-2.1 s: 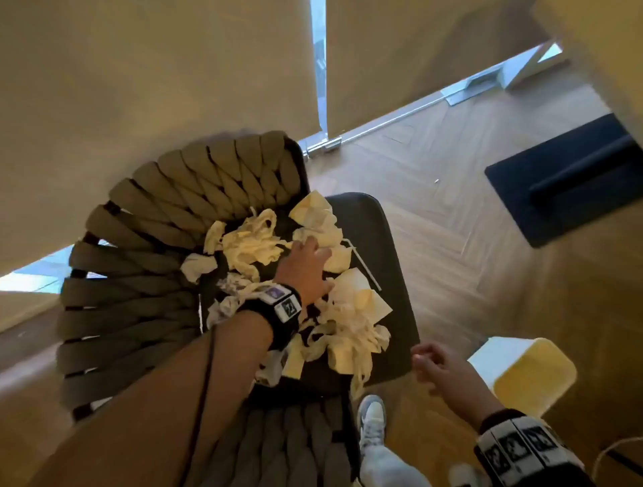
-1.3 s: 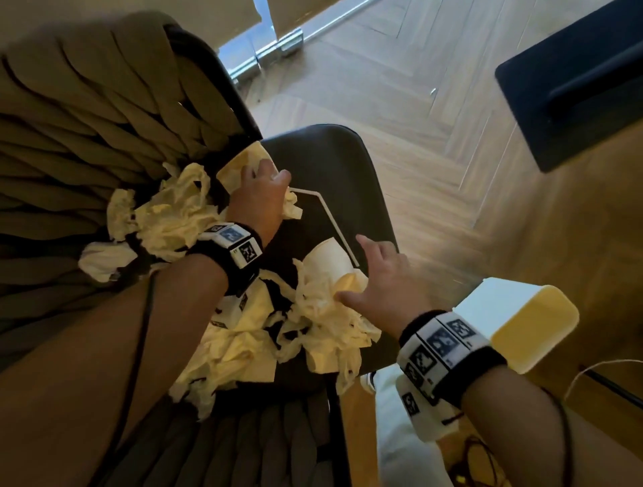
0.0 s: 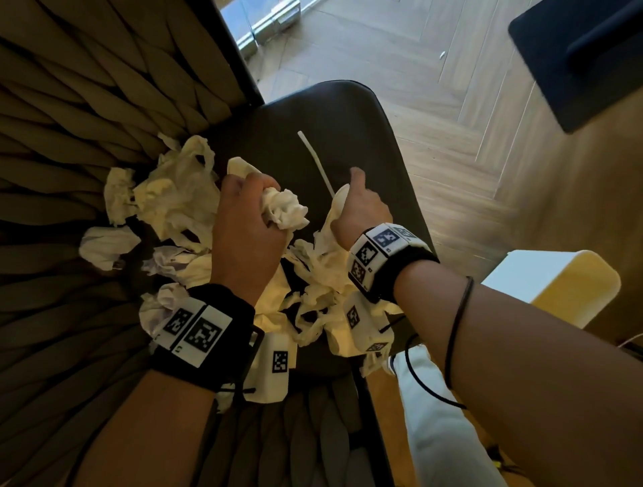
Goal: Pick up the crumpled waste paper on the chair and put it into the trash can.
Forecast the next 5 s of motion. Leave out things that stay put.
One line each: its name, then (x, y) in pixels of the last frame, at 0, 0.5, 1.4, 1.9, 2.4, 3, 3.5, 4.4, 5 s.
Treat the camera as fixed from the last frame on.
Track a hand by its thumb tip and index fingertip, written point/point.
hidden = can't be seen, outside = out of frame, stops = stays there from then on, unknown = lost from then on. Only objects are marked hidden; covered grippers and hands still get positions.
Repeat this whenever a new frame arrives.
crumpled tissue with flattened paper cup: (275, 203) (276, 204) (489, 231) outside outside (570, 306) (565, 282) stops
paper cup with bent straw: (340, 203) (334, 197) (533, 261) (561, 319) (575, 348) (551, 333) (556, 300) (563, 302) hidden
left hand: (296, 214)/(276, 190) (297, 211)/(278, 191) (525, 248)/(516, 210) outside outside (582, 315)/(587, 290) (527, 285)/(526, 277) (528, 276)/(520, 280) (565, 289)/(571, 296)
right hand: (334, 222)/(351, 174) (327, 212)/(341, 187) (532, 235)/(540, 241) unknown

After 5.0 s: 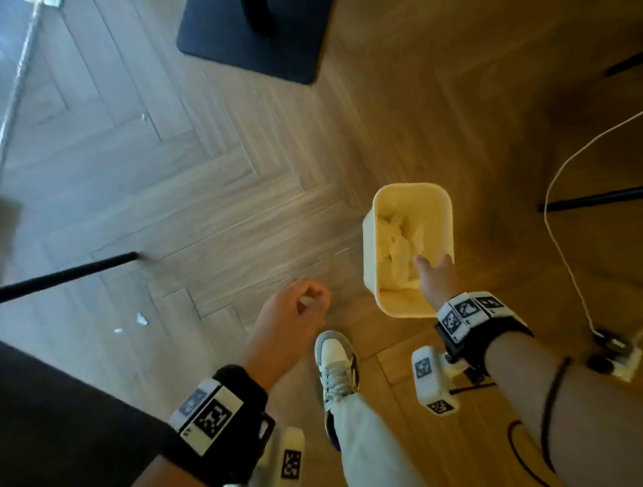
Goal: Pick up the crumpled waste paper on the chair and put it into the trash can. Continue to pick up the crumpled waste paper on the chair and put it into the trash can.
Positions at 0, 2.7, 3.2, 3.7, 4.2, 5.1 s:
right hand: (415, 255)/(433, 255) outside outside outside outside outside

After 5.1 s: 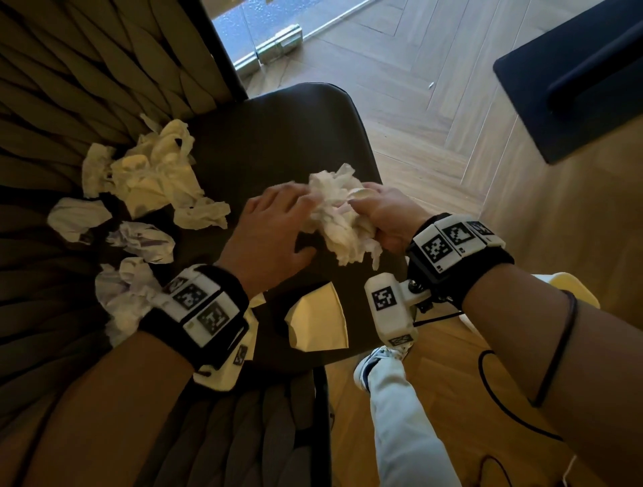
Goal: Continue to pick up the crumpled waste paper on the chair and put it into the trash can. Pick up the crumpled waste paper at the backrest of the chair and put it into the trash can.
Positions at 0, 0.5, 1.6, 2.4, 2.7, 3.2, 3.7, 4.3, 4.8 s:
large wad of torn tissue: (340, 213) (375, 242) (366, 263) (557, 348) hidden hidden hidden hidden hidden
flattened paper cup: (318, 321) (328, 327) (243, 263) (571, 330) (578, 316) hidden hidden hidden hidden
crushed paper cup with tissue strips: (187, 296) (187, 296) (187, 296) (187, 296) (187, 296) (187, 296) (219, 342) (188, 358) (43, 355)
left hand: (319, 249)/(319, 197) (330, 309)/(326, 297) (251, 266)/(247, 265) (586, 316)/(579, 310) (577, 348)/(579, 326) (507, 292)/(496, 294) (228, 339)/(198, 265) (229, 305)/(229, 305) (149, 291)/(147, 281)
right hand: (340, 202)/(340, 194) (378, 232)/(397, 210) (364, 254)/(375, 235) (574, 339)/(584, 345) (571, 356)/(566, 360) (501, 295)/(495, 292) (297, 302)/(297, 289) (243, 318)/(262, 298) (206, 242)/(212, 185)

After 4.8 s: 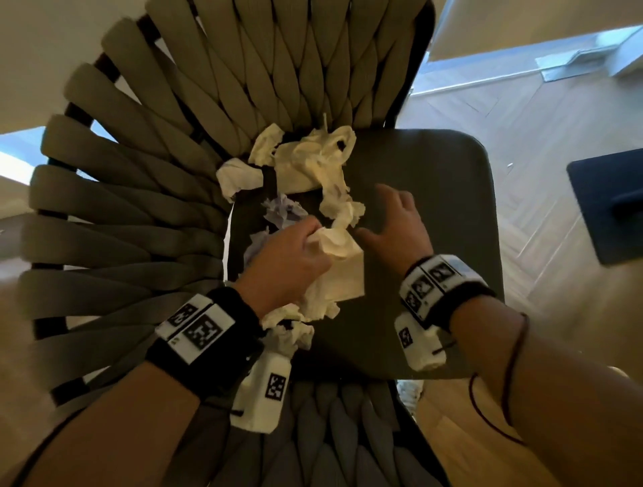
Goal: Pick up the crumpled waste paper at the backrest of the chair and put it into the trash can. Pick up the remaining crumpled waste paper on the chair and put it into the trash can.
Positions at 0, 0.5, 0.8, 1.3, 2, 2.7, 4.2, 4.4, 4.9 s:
crushed paper cup with tissue strips: (334, 263) (259, 241) (263, 241) (305, 244) (417, 261) outside (596, 412) (596, 412) hidden
paper cup tangled in tissue: (316, 166) (302, 171) (302, 175) (359, 207) (451, 245) outside hidden hidden hidden
crumpled printed paper ball: (283, 211) (283, 211) (283, 211) (283, 211) (283, 211) (283, 211) (283, 211) (283, 211) (345, 244)
left hand: (330, 251)/(328, 242) (246, 234)/(241, 230) (253, 235)/(247, 231) (294, 236)/(285, 234) (411, 249)/(410, 240) outside (641, 417)/(636, 420) (627, 359)/(624, 362) (354, 264)/(357, 207)
right hand: (357, 229)/(378, 183) (305, 202)/(298, 139) (298, 200)/(302, 151) (360, 197)/(366, 176) (457, 233)/(461, 235) outside (629, 418)/(621, 410) (602, 361)/(593, 358) (411, 257)/(407, 241)

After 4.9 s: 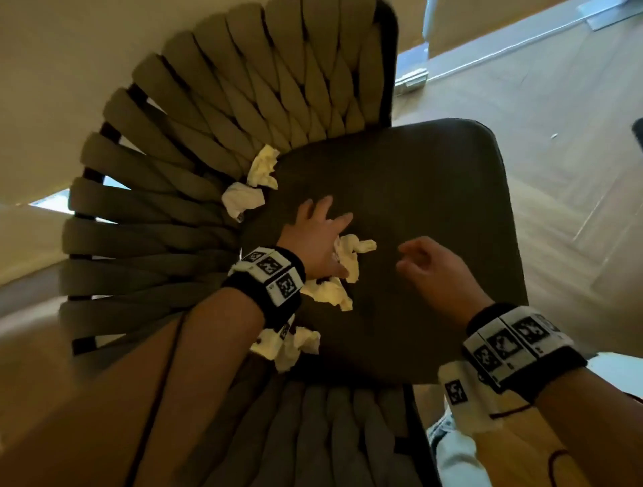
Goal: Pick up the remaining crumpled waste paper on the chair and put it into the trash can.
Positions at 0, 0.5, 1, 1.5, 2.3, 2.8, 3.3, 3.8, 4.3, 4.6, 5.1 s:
crumpled printed paper ball: (347, 251) (351, 230) (244, 245) (265, 271) (306, 255) outside outside outside hidden hidden hidden
crumpled pale lavender paper: (271, 272) (271, 272) (271, 272) (279, 278) (303, 228) outside outside outside hidden hidden hidden
pair of small crumpled papers: (247, 191) (247, 191) (242, 192) (288, 181) (431, 273) outside hidden hidden hidden hidden hidden
twisted tissue strip: (330, 293) (330, 293) (330, 293) (330, 293) (330, 293) (330, 293) (330, 293) (330, 293) (330, 293) (336, 294) (272, 261)
small crumpled tissue: (297, 345) (297, 345) (297, 345) (297, 345) (297, 345) (297, 345) (297, 345) (297, 345) (297, 345) (297, 345) (277, 356)
left hand: (346, 272)/(348, 215) (334, 242)/(338, 217) (232, 254)/(226, 247) (253, 282)/(253, 250) (321, 261)/(300, 238) outside outside outside (498, 315)/(488, 291) (323, 297)/(327, 269) (252, 262)/(261, 257)
right hand: (398, 261)/(396, 245) (320, 185)/(321, 165) (232, 209)/(245, 170) (277, 189)/(293, 171) (421, 280)/(432, 275) outside outside outside (551, 341)/(550, 334) (421, 289)/(416, 275) (295, 359)/(272, 336)

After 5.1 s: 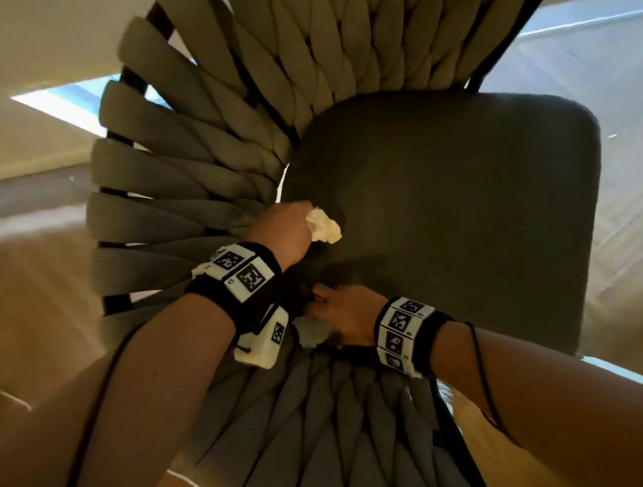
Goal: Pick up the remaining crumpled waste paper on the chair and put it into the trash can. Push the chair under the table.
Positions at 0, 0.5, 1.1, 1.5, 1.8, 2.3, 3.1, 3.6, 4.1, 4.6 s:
twisted tissue strip: (321, 227) (461, 275) outside outside outside hidden hidden hidden hidden hidden
small crumpled tissue: (311, 329) (465, 297) outside outside outside hidden hidden hidden hidden hidden
woven-back chair with dark seat: (437, 221) (437, 221) (437, 221) (437, 221) (437, 221) (437, 221) (435, 234) (430, 238) (422, 234) (442, 228)
left hand: (300, 225)/(308, 220) (436, 295)/(437, 296) outside outside outside outside outside outside/(14, 178) (73, 155)/(178, 119) (124, 157)/(195, 141)
right hand: (331, 336)/(306, 307) (466, 271)/(440, 264) outside outside outside outside (10, 277)/(152, 269) (89, 237)/(175, 255) (81, 251)/(152, 283) (109, 256)/(178, 282)

